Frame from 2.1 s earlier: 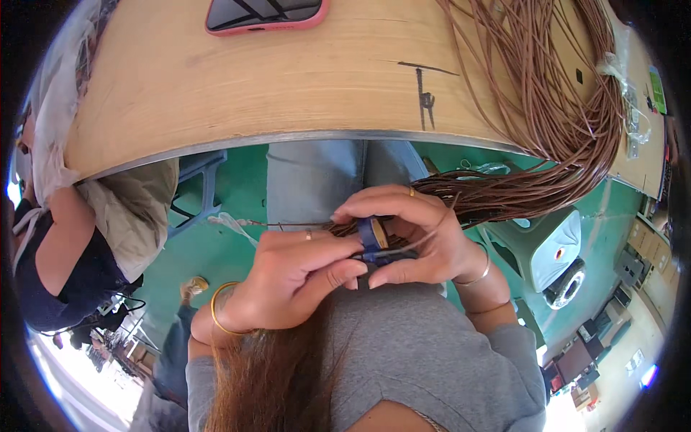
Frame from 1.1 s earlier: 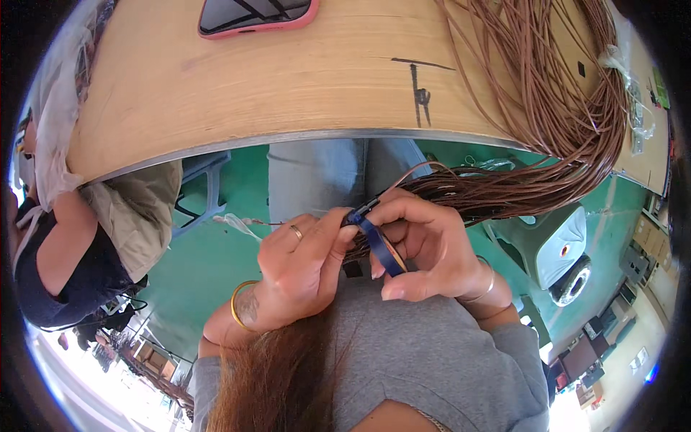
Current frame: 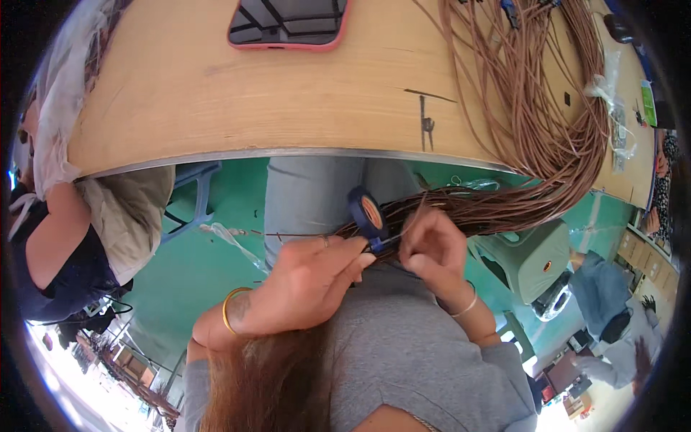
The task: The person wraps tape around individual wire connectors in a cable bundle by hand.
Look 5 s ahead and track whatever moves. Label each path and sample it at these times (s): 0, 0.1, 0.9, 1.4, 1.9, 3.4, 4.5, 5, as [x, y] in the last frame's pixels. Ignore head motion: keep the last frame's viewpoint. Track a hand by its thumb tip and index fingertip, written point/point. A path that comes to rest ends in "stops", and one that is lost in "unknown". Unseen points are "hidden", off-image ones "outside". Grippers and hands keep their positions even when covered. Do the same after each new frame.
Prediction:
blue electrical tape roll: [366, 212] [378, 226] [384, 271] [515, 305] [466, 287] [362, 238] [362, 246] [365, 240]
brown cable with black connector: [376, 245] [380, 257] [370, 243] [436, 221] outside hidden hidden hidden
brown cable with black connector: hidden hidden hidden hidden hidden [316, 237] [325, 238] [347, 257]
left hand: [368, 265]/[368, 247] [373, 270]/[375, 258] [363, 259]/[363, 248] [404, 218]/[446, 198] outside [357, 252]/[361, 217] [342, 240]/[343, 228] [339, 252]/[346, 242]
right hand: [414, 284]/[400, 238] [398, 263]/[391, 212] [380, 311]/[380, 252] [542, 333]/[515, 288] [501, 320]/[458, 269] [362, 274]/[367, 209] [363, 275]/[368, 215] [369, 266]/[373, 214]

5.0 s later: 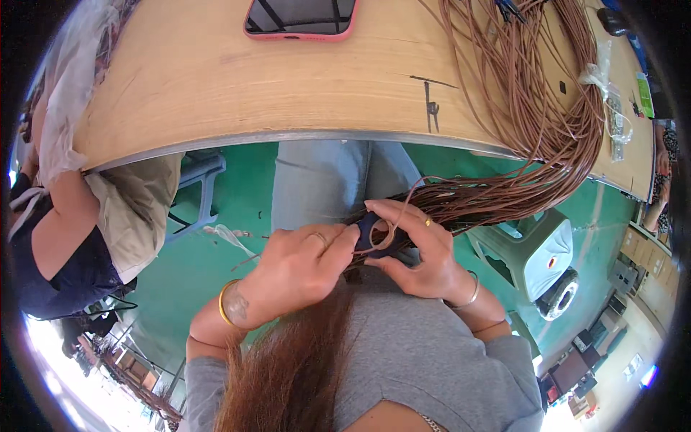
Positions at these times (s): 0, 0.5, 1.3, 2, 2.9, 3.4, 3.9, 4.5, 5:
blue electrical tape roll: [376, 234] [381, 241] [383, 241] [355, 234] [369, 252] [373, 258] [374, 257] [373, 254] [374, 240]
brown cable with black connector: [357, 252] [334, 237] [315, 227] [339, 237] [365, 256] [367, 258] [370, 260] [373, 260] [374, 254]
left hand: [349, 247]/[357, 235] [353, 242]/[358, 228] [333, 233]/[346, 212] [329, 249]/[333, 246] [355, 267]/[366, 270] [357, 267]/[368, 275] [360, 268]/[368, 274] [363, 267]/[374, 275] [370, 276]/[370, 259]
right hand: [379, 262]/[384, 207] [383, 279]/[385, 208] [394, 275]/[382, 205] [369, 268]/[347, 210] [388, 286]/[355, 231] [392, 284]/[361, 247] [392, 290]/[363, 243] [391, 288]/[369, 262] [390, 280]/[365, 237]

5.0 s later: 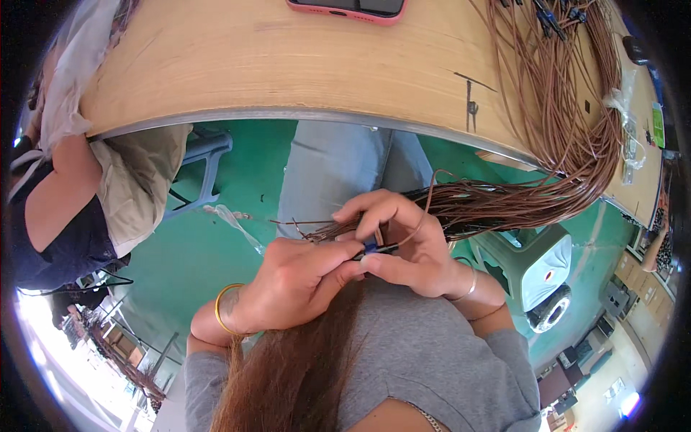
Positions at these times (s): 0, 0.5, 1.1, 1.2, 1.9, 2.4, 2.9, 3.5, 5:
blue electrical tape roll: [373, 235] [374, 237] [372, 237] [372, 237] [386, 225] [378, 195] [375, 221] [370, 209] [511, 281]
brown cable with black connector: [371, 249] [372, 252] [345, 201] [346, 200] [358, 214] [366, 235] [374, 238] [349, 185] hidden
left hand: [365, 272]/[366, 254] [363, 270]/[367, 255] [338, 219]/[349, 220] [340, 218]/[346, 222] [340, 238]/[345, 207] [361, 248]/[364, 244] [366, 246]/[368, 249] [350, 200]/[351, 198] outside
right hand: [386, 279]/[363, 232] [387, 276]/[363, 218] [373, 283]/[360, 217] [374, 284]/[361, 218] [397, 291]/[368, 219] [398, 246]/[402, 176] [375, 266]/[360, 204] [365, 246]/[366, 195] [497, 335]/[508, 249]

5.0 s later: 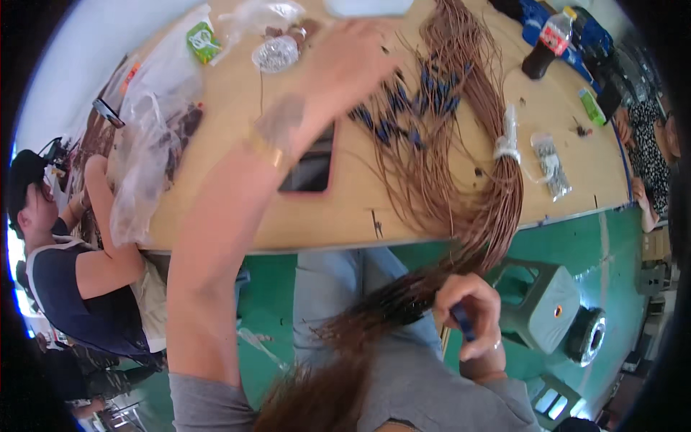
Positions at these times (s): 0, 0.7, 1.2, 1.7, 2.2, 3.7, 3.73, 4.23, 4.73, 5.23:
blue electrical tape roll: [462, 320] [450, 313] [393, 315] [394, 313] [392, 311] [380, 305] [378, 303] [374, 302] [378, 308] [381, 312]
brown cable with black connector: hidden hidden [369, 299] [373, 297] [375, 306] [368, 292] [370, 294] [379, 314] [380, 316] [383, 320]
left hand: [397, 72]/[410, 65] [376, 297]/[375, 289] [387, 323]/[388, 303] [392, 319]/[391, 302] [377, 315]/[377, 297] [361, 299]/[366, 302] [361, 303]/[365, 307] [369, 319]/[368, 330] [372, 320]/[371, 334] [375, 324]/[374, 337]
right hand: [465, 363]/[454, 299] [461, 370]/[442, 289] [390, 340]/[390, 291] [388, 335]/[392, 289] [386, 340]/[395, 287] [381, 331]/[377, 289] [378, 329]/[375, 288] [384, 336]/[366, 283] [388, 343]/[370, 291] [393, 351]/[374, 307]

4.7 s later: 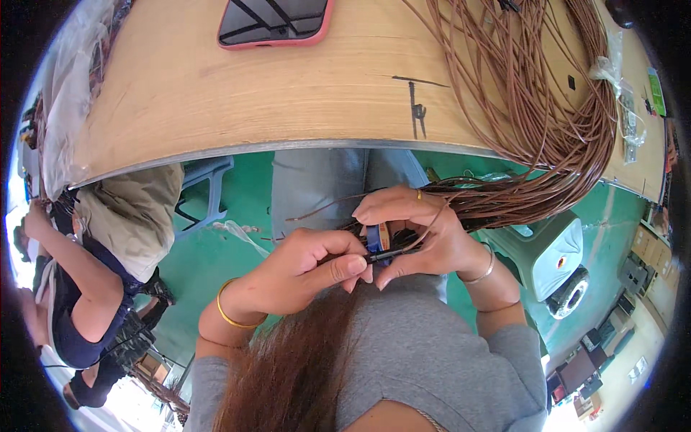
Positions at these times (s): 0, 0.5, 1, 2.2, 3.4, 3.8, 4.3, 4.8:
blue electrical tape roll: [378, 241] [382, 246] [391, 253] [386, 244] [378, 268] [380, 272] [366, 213] [369, 237]
brown cable with black connector: [381, 256] [384, 261] [401, 267] [385, 266] [366, 239] [368, 237] [374, 231] [372, 263]
left hand: [370, 265]/[368, 277] [374, 268]/[371, 280] [387, 275]/[383, 281] [376, 278]/[374, 267] [359, 253]/[358, 248] [360, 251]/[360, 239] [361, 254]/[367, 238] [368, 275]/[369, 264]
right hand: [387, 286]/[369, 219] [392, 296]/[373, 243] [400, 307]/[387, 266] [389, 284]/[386, 252] [379, 304]/[376, 244] [380, 309]/[378, 245] [416, 307]/[383, 259] [387, 286]/[379, 200]

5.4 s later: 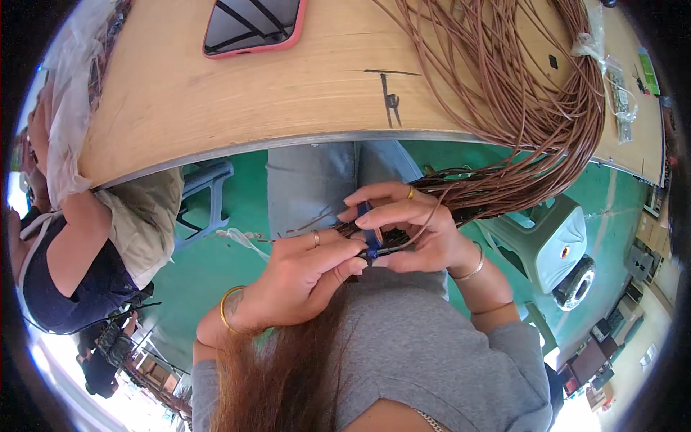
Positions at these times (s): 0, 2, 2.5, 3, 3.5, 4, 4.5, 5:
blue electrical tape roll: [369, 225] [463, 146] [396, 222] [391, 225] [388, 220] [385, 228] stops
brown cable with black connector: hidden hidden [360, 193] [366, 219] [359, 204] [365, 202] [359, 200] [381, 243]
left hand: [365, 264]/[370, 250] [458, 47]/[485, 15] [368, 214]/[369, 185] [365, 219]/[375, 205] [374, 229]/[379, 201] [378, 233]/[384, 202] [377, 223]/[377, 203] [364, 237]/[380, 220]
right hand: [385, 264]/[368, 226] [442, 192]/[470, 106] [391, 266]/[404, 186] [385, 264]/[397, 192] [380, 259]/[395, 191] [378, 255]/[392, 202] [383, 260]/[393, 201] [386, 262]/[391, 200]

